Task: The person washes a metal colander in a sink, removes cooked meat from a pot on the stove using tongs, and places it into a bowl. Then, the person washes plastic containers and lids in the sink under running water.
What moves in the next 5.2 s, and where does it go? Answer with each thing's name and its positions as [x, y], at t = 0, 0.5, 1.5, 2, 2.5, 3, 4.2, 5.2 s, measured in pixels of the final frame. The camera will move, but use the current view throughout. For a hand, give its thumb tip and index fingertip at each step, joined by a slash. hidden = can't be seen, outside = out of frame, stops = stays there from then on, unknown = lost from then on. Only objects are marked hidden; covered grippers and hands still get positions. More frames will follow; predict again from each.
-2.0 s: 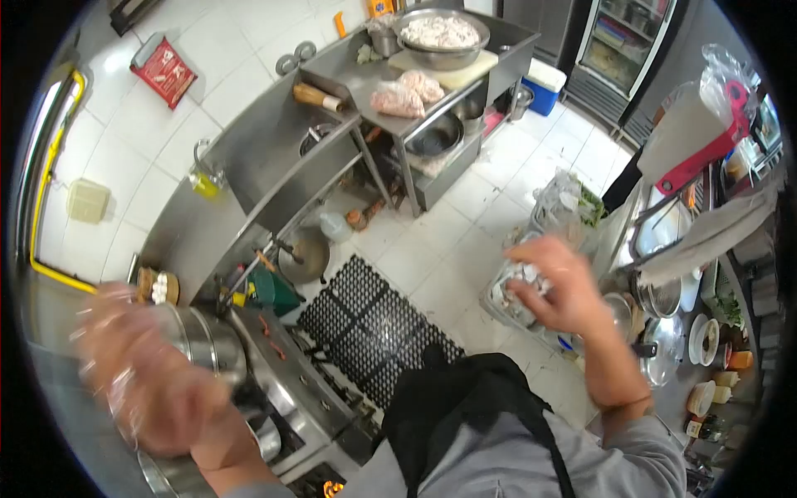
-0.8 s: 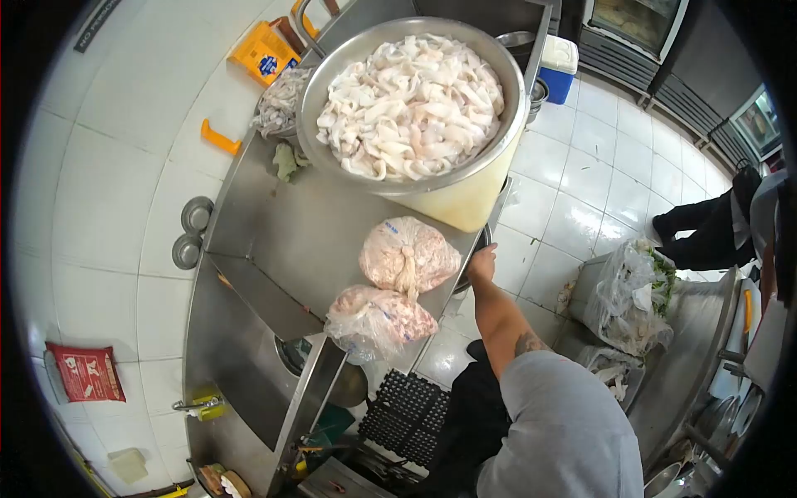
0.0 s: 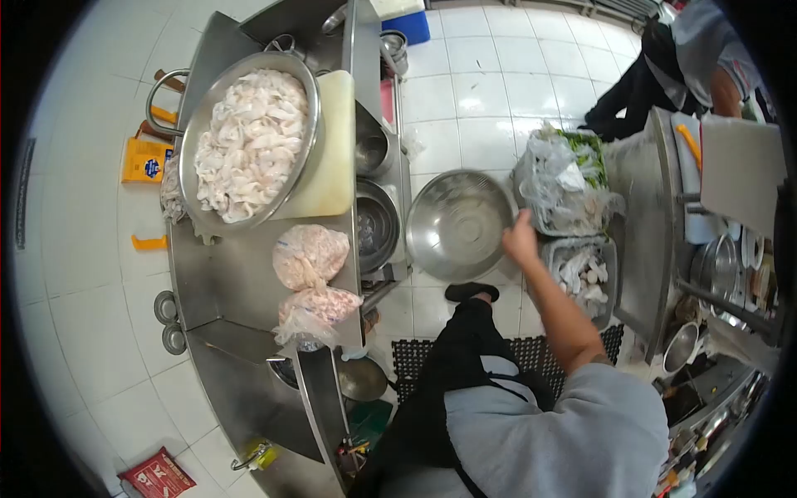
perforated steel colander: [461, 225] [447, 260] [261, 430] [262, 431] [239, 423] [258, 420] [213, 393] [253, 465]
clear plastic bag of raw meat: [316, 314] [316, 314] [316, 314] [316, 314] [316, 314] [316, 314] [316, 314] [293, 322]
left hand: [366, 446]/[364, 446] [285, 468]/[277, 468] [255, 449]/[255, 446] [254, 455]/[254, 454] [252, 434]/[254, 432] [232, 442]/[236, 445] [247, 456]/[245, 451] outside
right hand: [511, 229]/[521, 214] [570, 233]/[570, 197] [262, 434]/[242, 424] [261, 408]/[254, 405] [208, 426]/[205, 425] [260, 401]/[263, 393] [220, 383]/[217, 374] [304, 339]/[276, 316]

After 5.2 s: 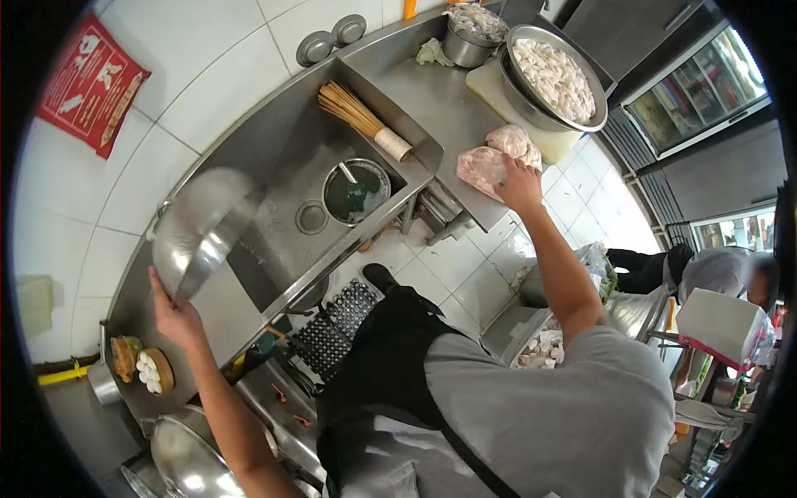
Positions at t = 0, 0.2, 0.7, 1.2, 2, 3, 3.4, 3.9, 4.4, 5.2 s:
perforated steel colander: [203, 233] [177, 211] [191, 234] [224, 252] [229, 310] [209, 319] stops
long metal tongs with wooden grips: hidden hidden hidden hidden [260, 379] hidden hidden hidden [287, 357] [297, 475]
left hand: [171, 296]/[149, 267] [163, 304]/[134, 279] [176, 311]/[148, 283] [203, 312]/[201, 307] [326, 434]/[333, 426] [413, 487]/[416, 483] [512, 408]/[518, 404] [518, 396]/[516, 401] [485, 428]/[487, 427] [315, 478]/[315, 463]
right hand: [499, 186]/[507, 154] [500, 187]/[507, 157] [453, 282]/[459, 255] [425, 282]/[428, 259] [269, 288]/[275, 286] [312, 345]/[306, 346] [274, 360]/[256, 354] [279, 331]/[268, 318] [263, 339]/[248, 324] [336, 483]/[326, 490]

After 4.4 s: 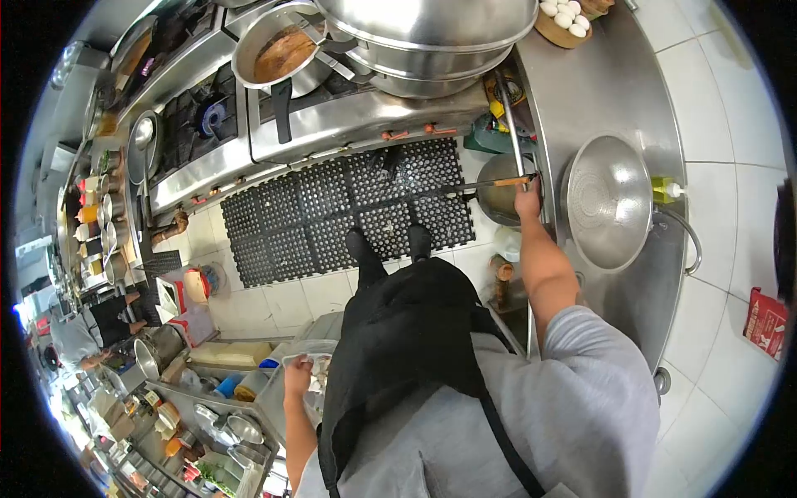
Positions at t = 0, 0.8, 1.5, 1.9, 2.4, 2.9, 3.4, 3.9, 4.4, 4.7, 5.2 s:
long metal tongs with wooden grips: [479, 186] [401, 212] [270, 85] [272, 33] [271, 22] [286, 31] [283, 45] [283, 60] [297, 71] [295, 62] [290, 77]
broad piece of cooked meat: [281, 62] [281, 62] [281, 62] [281, 62] [291, 65] [302, 69] [287, 65] [290, 66] [294, 53] [295, 38] [312, 33]
left hand: [308, 359]/[303, 354] [379, 234]/[410, 256] [237, 177]/[235, 165] [290, 122]/[289, 125] [283, 127]/[280, 127] [278, 127]/[276, 128] [266, 130]/[267, 131] [220, 209]/[223, 209] [223, 268]/[220, 268] [217, 285]/[214, 285] [188, 249]/[185, 245]
right hand: [516, 180]/[537, 172] [385, 306]/[383, 292] [255, 148]/[259, 129] [247, 35]/[254, 20] [243, 20]/[250, 11] [259, 38]/[269, 35] [263, 43]/[272, 40] [272, 65]/[284, 53] [293, 94]/[320, 82] [282, 91]/[319, 86] [273, 109]/[304, 108]

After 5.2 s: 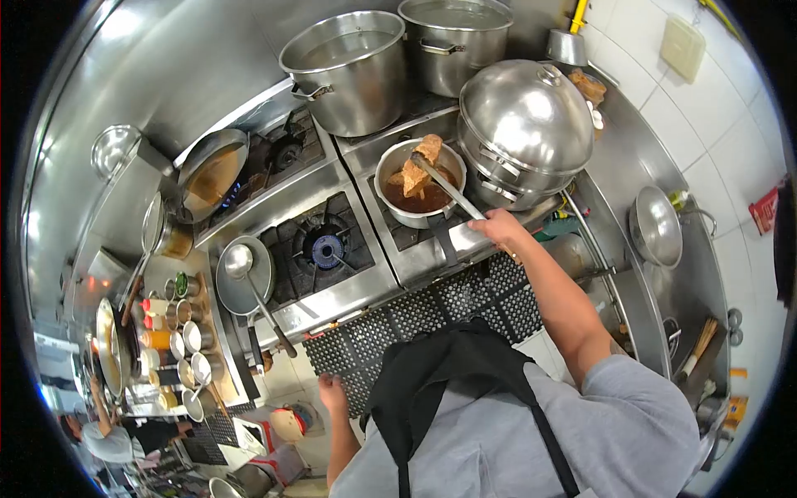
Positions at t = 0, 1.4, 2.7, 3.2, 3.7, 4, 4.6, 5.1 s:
perforated steel colander: [655, 227] [655, 227] [665, 284] stops
long metal tongs with wooden grips: [461, 202] [649, 376] [691, 337] [653, 339] [552, 275] [459, 196] [429, 155] [431, 176]
broad piece of cooked meat: [421, 166] [641, 324] [657, 279] stops
left hand: [336, 378]/[328, 375] [616, 254]/[606, 252] [653, 271]/[649, 272] [571, 303]/[574, 290] [431, 305]/[424, 292] [376, 320]/[369, 308] [313, 351]/[306, 342] [308, 329]/[301, 320]
right hand: [472, 226]/[485, 225] [633, 406]/[630, 415] [680, 363]/[679, 372] [641, 380]/[645, 374] [582, 324]/[588, 305] [481, 206]/[485, 201] [431, 152]/[433, 146] [448, 178]/[449, 170]

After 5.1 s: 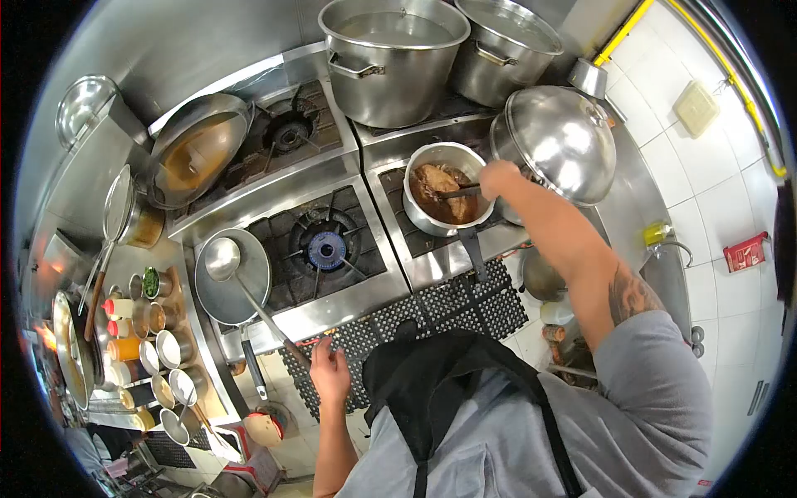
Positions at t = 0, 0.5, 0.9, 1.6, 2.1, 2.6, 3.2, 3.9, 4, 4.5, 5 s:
perforated steel colander: [634, 300] [634, 300] [634, 300] [634, 300] [634, 300] [634, 300] [634, 300] [634, 300] [634, 300] [636, 302] [653, 303]
long metal tongs with wooden grips: [476, 189] [484, 209] [488, 216] [492, 221] [500, 221] [564, 331] [667, 341] [673, 329] [676, 334] [635, 420] [622, 441]
broad piece of cooked meat: [632, 296] [632, 296] [632, 296] [632, 296] [632, 296] [632, 296] [632, 296] [632, 296] [632, 296] [633, 299] [651, 303]
long piece of cooked meat: [441, 186] [445, 189] [447, 181] [456, 177] [465, 179] [552, 279] [680, 309] [661, 303] [661, 303] [634, 296] [650, 301]
left hand: [339, 352]/[329, 341] [344, 345]/[338, 335] [344, 344]/[338, 334] [351, 340]/[344, 329] [369, 333]/[364, 320] [412, 291]/[413, 279] [535, 276]/[538, 264] [603, 308]/[602, 301] [632, 311]/[631, 303] [624, 293]/[619, 292] [635, 290]/[634, 290]
right hand: [496, 196]/[494, 185] [501, 231]/[508, 228] [500, 246]/[505, 241] [504, 251]/[507, 250] [511, 256]/[514, 256] [579, 374]/[576, 371] [658, 367]/[656, 369] [669, 347]/[668, 349] [667, 355]/[667, 359] [627, 421]/[623, 428] [616, 437]/[608, 443]

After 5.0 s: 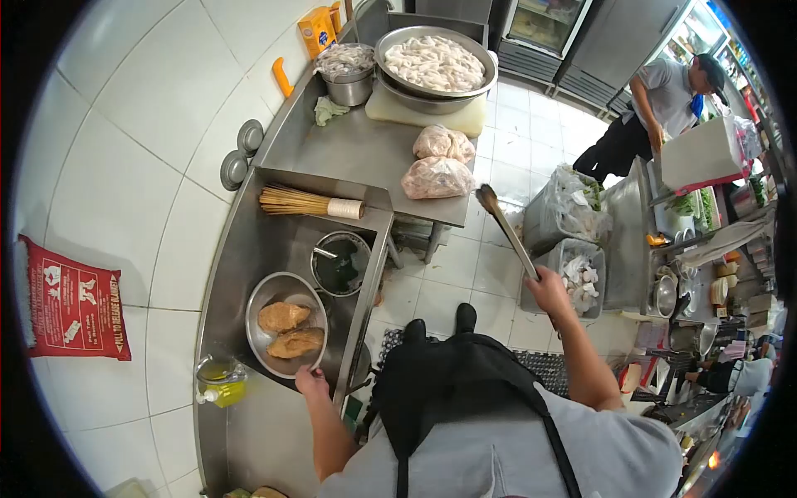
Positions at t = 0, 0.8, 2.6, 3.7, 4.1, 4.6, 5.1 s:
perforated steel colander: [286, 325] [463, 219] [490, 274] hidden hidden hidden hidden
long metal tongs with wooden grips: [513, 239] [525, 178] [457, 402] hidden hidden hidden hidden
broad piece of cooked meat: [283, 316] [452, 205] [485, 270] hidden hidden hidden hidden
long piece of cooked meat: [296, 344] [461, 244] [483, 287] hidden hidden hidden hidden
left hand: [305, 365]/[306, 365] [439, 288]/[435, 287] [523, 489]/[524, 485] [576, 448]/[579, 443] [592, 371]/[590, 362] [604, 325]/[602, 319] [605, 355]/[601, 352]
right hand: [527, 281]/[535, 279] [545, 202]/[549, 201] [494, 390]/[483, 383] [345, 404]/[357, 403] [486, 473]/[481, 466] [569, 450]/[564, 450] [627, 416]/[622, 419]

